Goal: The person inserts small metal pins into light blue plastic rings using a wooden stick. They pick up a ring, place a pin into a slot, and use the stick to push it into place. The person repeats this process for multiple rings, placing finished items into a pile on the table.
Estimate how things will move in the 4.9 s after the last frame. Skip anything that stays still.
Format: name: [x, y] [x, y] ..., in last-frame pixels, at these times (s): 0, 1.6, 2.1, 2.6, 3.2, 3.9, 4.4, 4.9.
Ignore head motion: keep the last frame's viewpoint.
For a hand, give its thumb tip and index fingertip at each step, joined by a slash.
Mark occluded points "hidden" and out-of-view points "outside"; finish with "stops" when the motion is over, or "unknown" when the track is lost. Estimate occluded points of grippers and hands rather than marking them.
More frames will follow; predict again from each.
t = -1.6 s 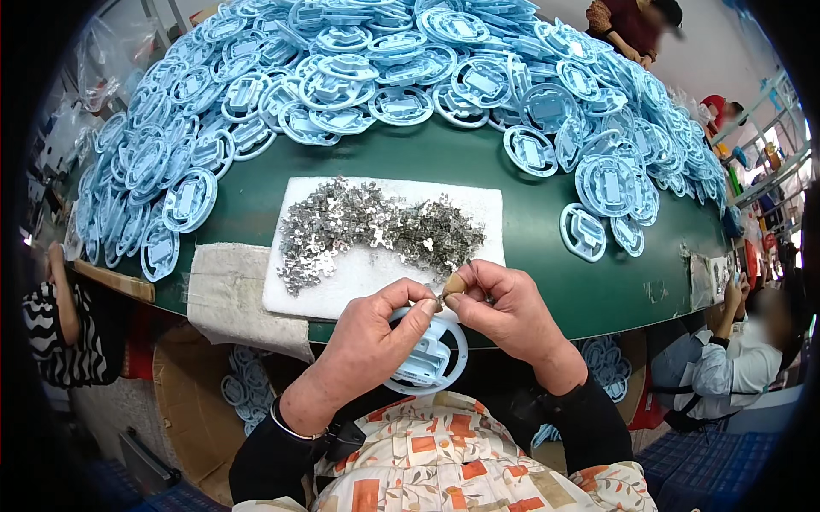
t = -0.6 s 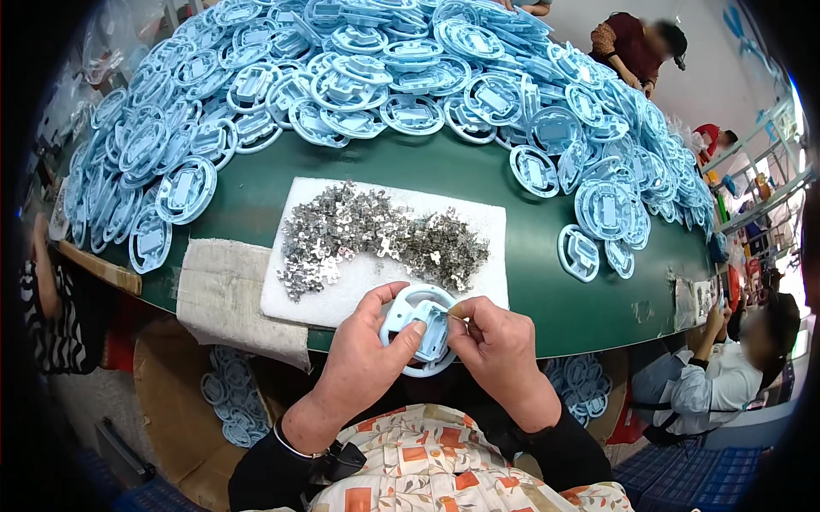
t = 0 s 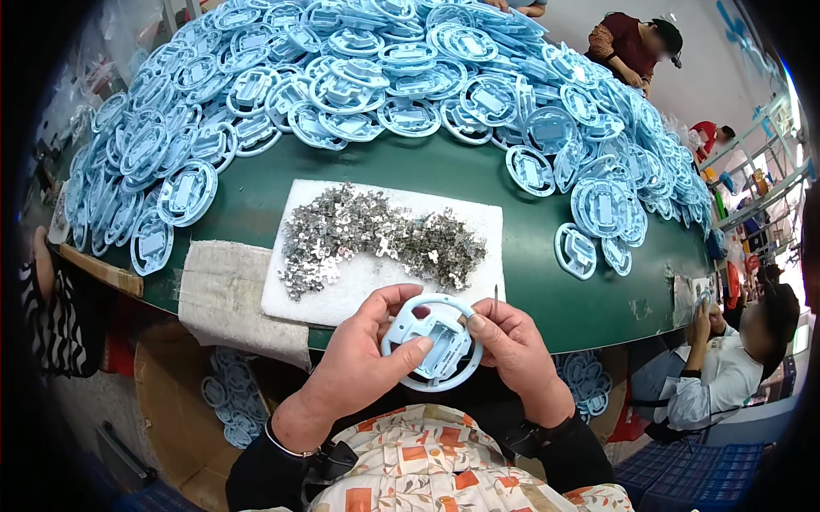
light blue plastic ring: [433, 342] [371, 386] [375, 357] [400, 344] [417, 334] [408, 340] stops
thin stick tool: [496, 296] [336, 279] [400, 262] [429, 320] [435, 329] hidden hidden hidden
left hand: [429, 339]/[420, 294] [356, 369]/[367, 334] [361, 331]/[371, 302] [389, 343]/[387, 298] [416, 337]/[400, 286] [407, 338]/[397, 298] stops
right hand: [468, 318]/[459, 326] [347, 285]/[349, 275] [382, 273]/[390, 272] [412, 322]/[422, 313] [427, 314]/[431, 313] [461, 319]/[447, 302] [456, 344]/[429, 320] [460, 345]/[432, 320]

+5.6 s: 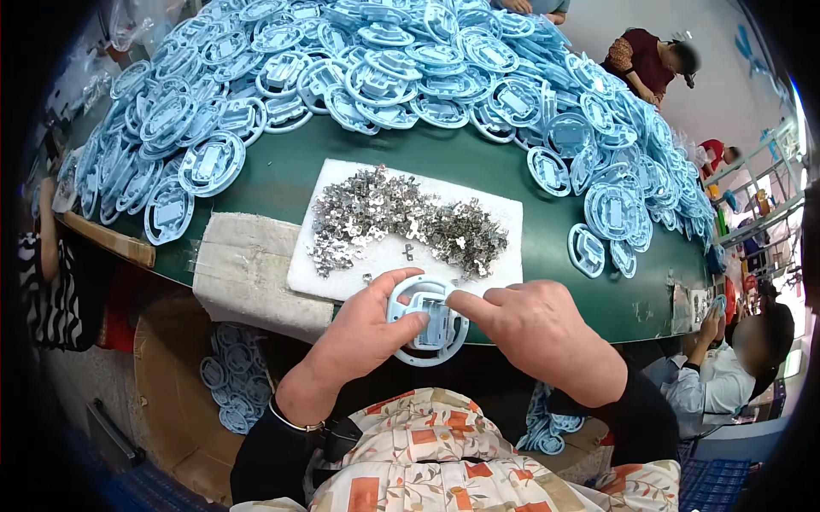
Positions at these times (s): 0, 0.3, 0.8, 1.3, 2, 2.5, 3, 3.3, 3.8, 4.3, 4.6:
light blue plastic ring: [428, 321] [452, 341] [423, 330] [413, 351] hidden hidden hidden hidden hidden hidden hidden
light blue plastic ring: hidden hidden hidden hidden hidden hidden [383, 86] [481, 216] [445, 348] [424, 383] [413, 374]
thin stick tool: hidden [494, 299] hidden hidden [556, 276] [524, 292] [529, 284] [522, 268] [498, 310] [408, 253] [413, 257]
left hand: [424, 316]/[421, 277] [442, 336]/[447, 291] [436, 325]/[459, 300] [412, 329]/[454, 323] [174, 346]/[169, 333] [397, 80]/[398, 39] [390, 101]/[410, 26] [459, 263]/[529, 174] [431, 325]/[442, 326] [432, 345]/[430, 352] [415, 325]/[422, 339]
right hand: [481, 318]/[468, 295] [488, 320]/[474, 312] [498, 323]/[485, 304] [463, 326]/[475, 327] [537, 280]/[533, 293] [528, 290]/[526, 299] [538, 285]/[532, 290] [533, 275]/[518, 262] [501, 313]/[496, 297] [422, 263]/[427, 251] [424, 263]/[427, 254]

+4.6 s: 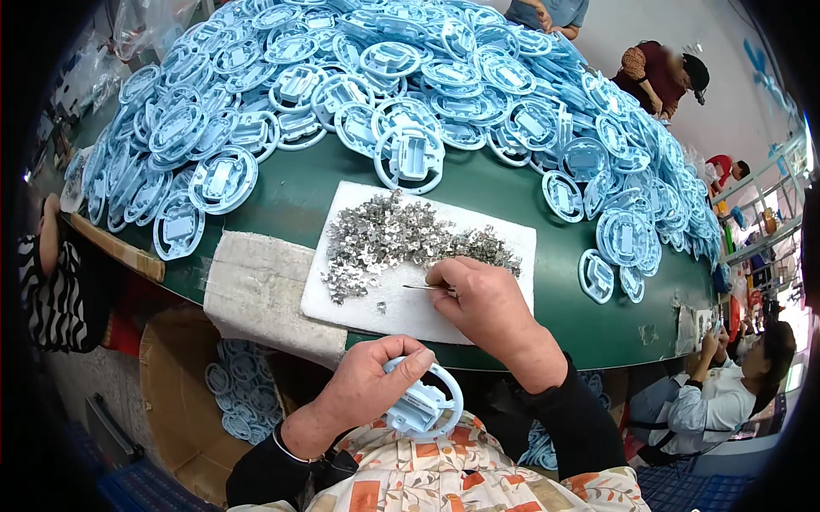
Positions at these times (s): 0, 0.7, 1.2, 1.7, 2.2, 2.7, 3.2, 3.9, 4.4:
light blue plastic ring: [422, 399] [439, 379] [450, 353] [470, 342] [464, 344] stops
thin stick tool: [424, 287] [488, 316] [536, 323] [528, 336] [503, 335] [486, 329] hidden hidden hidden
small metal pin: hidden [461, 343] [500, 333] [494, 354] hidden hidden hidden hidden hidden
left hand: [425, 354]/[431, 365] [452, 342]/[443, 344] [448, 325]/[453, 316] [466, 340]/[460, 310] stops
right hand: [435, 292]/[439, 284] [473, 343]/[472, 342] [510, 340]/[508, 340] [504, 357]/[502, 357] [501, 341]/[505, 332] [493, 340]/[500, 331] [503, 351]/[493, 322] [508, 357]/[493, 327] [519, 359]/[504, 329]

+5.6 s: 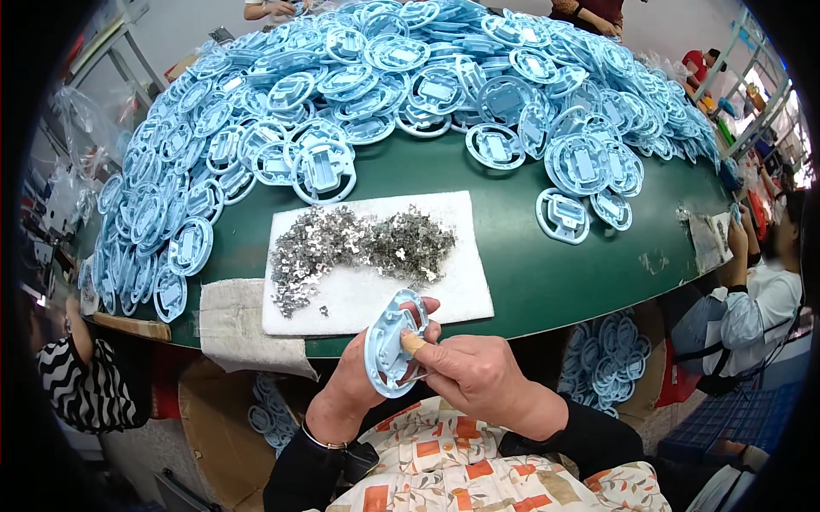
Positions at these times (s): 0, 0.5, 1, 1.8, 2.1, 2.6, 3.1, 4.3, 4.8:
light blue plastic ring: [396, 343] [449, 357] [416, 384] [380, 391] [410, 376] [414, 332] [414, 333] stops
thin stick tool: [415, 378] [415, 337] [416, 298] [384, 316] [436, 299] [474, 313] [441, 313] hidden hidden
small metal pin: hidden hidden hidden [372, 324] [412, 319] [452, 317] hidden hidden hidden
left hand: [400, 327]/[430, 301] [429, 355]/[433, 320] [407, 366]/[419, 357] [365, 326]/[385, 327] [407, 329]/[413, 326] [408, 315]/[401, 295] [409, 313]/[400, 298] [408, 312]/[401, 294] [408, 326]/[403, 301]
right hand: [428, 370]/[406, 338] [487, 364]/[482, 357] [412, 305]/[410, 294] [384, 326]/[374, 313] [418, 318]/[422, 318] [462, 321]/[467, 317] [446, 322]/[449, 314] [466, 339]/[436, 311] [463, 341]/[434, 315]

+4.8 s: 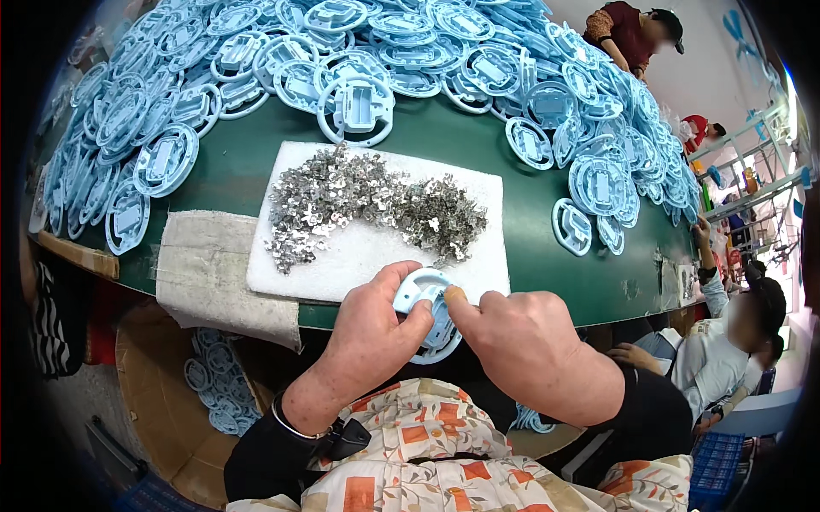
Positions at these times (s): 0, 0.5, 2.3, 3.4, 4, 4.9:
light blue plastic ring: [429, 316] [432, 312] [396, 371] [416, 337] [403, 331] [419, 341]
thin stick tool: hidden [499, 286] [402, 239] [478, 267] [428, 312] [470, 291]
left hand: [423, 305]/[414, 274] [424, 300]/[421, 264] [373, 353]/[404, 315] [411, 287]/[421, 282] [393, 282]/[411, 274] [403, 307]/[425, 279]
right hand: [483, 328]/[457, 297] [495, 308]/[494, 290] [416, 251]/[418, 242] [457, 289]/[456, 285] [440, 318]/[443, 313] [445, 310]/[437, 316]

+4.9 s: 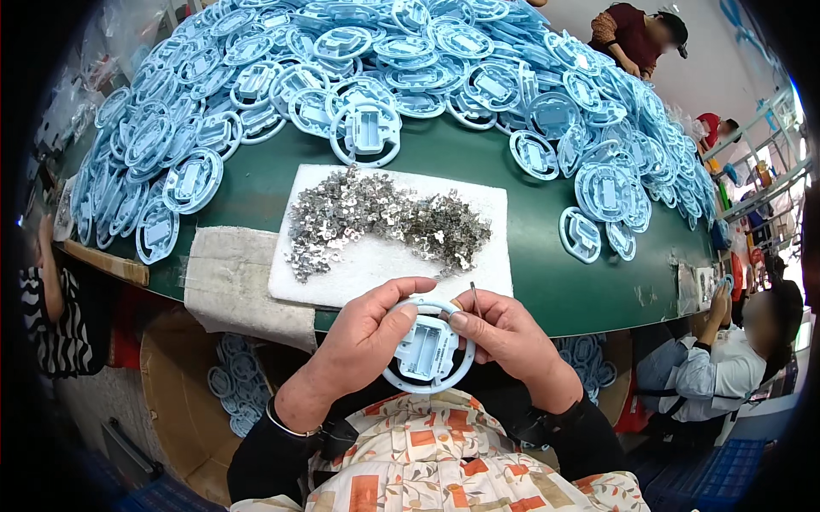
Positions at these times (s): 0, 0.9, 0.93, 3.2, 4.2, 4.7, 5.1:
light blue plastic ring: [427, 346] [398, 334] [396, 336] hidden hidden hidden hidden
light blue plastic ring: [365, 134] [365, 134] [365, 134] hidden [435, 353] [419, 368] [410, 365]
thin stick tool: [475, 300] [465, 299] [465, 297] [520, 274] [515, 273] [392, 236] [423, 271]
left hand: [411, 314]/[432, 288] [395, 307]/[439, 318] [396, 309]/[440, 322] unknown
right hand: [450, 317]/[445, 323] [428, 319]/[436, 296] [429, 321]/[434, 296] [525, 281]/[523, 274] [496, 285]/[494, 273] [408, 248]/[407, 238] [419, 279]/[412, 268]

